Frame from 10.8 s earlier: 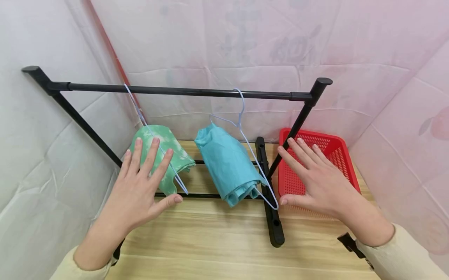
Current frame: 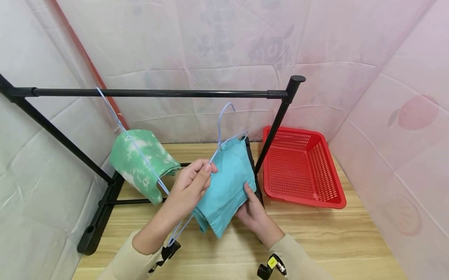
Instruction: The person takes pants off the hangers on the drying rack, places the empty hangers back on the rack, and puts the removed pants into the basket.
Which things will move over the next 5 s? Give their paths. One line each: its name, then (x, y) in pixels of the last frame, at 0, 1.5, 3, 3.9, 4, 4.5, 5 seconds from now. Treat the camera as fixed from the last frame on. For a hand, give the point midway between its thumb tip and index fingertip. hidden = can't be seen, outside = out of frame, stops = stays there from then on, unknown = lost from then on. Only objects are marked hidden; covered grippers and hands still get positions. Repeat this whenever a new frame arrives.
right hand: (248, 183) (256, 174) (256, 166) (252, 168) stops

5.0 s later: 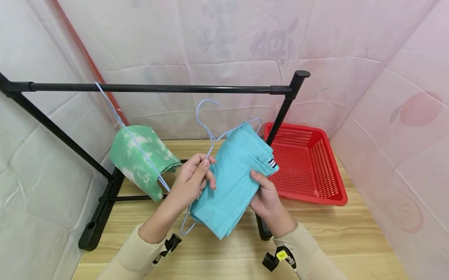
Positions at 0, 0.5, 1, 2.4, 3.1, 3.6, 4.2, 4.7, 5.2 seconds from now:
light blue wire hanger: (210, 152) (208, 152) (207, 152) (203, 151) (200, 152) (198, 152) (196, 153) stops
left hand: (218, 162) (216, 162) (216, 162) (211, 161) (208, 161) (206, 161) (203, 161) stops
right hand: (255, 165) (254, 167) (255, 168) (254, 168) (255, 170) (258, 176) (257, 178) (259, 181) (260, 187)

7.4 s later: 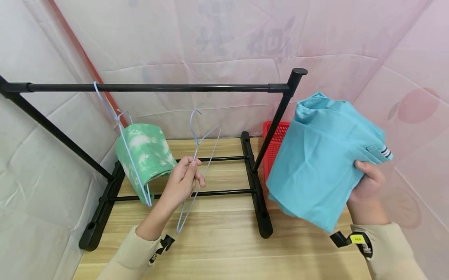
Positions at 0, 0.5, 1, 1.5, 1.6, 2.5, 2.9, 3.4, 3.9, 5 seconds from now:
folded turquoise pants: hidden (319, 148) (303, 151) (289, 153) (289, 153) (298, 157) (300, 160) (300, 162) (301, 160) (298, 162)

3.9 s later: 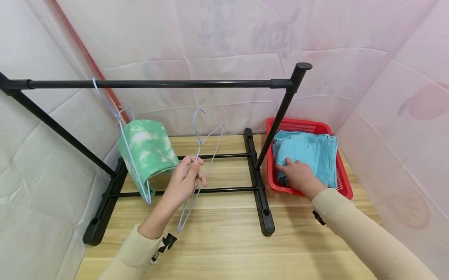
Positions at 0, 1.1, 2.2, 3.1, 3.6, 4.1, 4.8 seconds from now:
right hand: (291, 175) (283, 163) (297, 167) (282, 166) (281, 161) (282, 154) (273, 156)

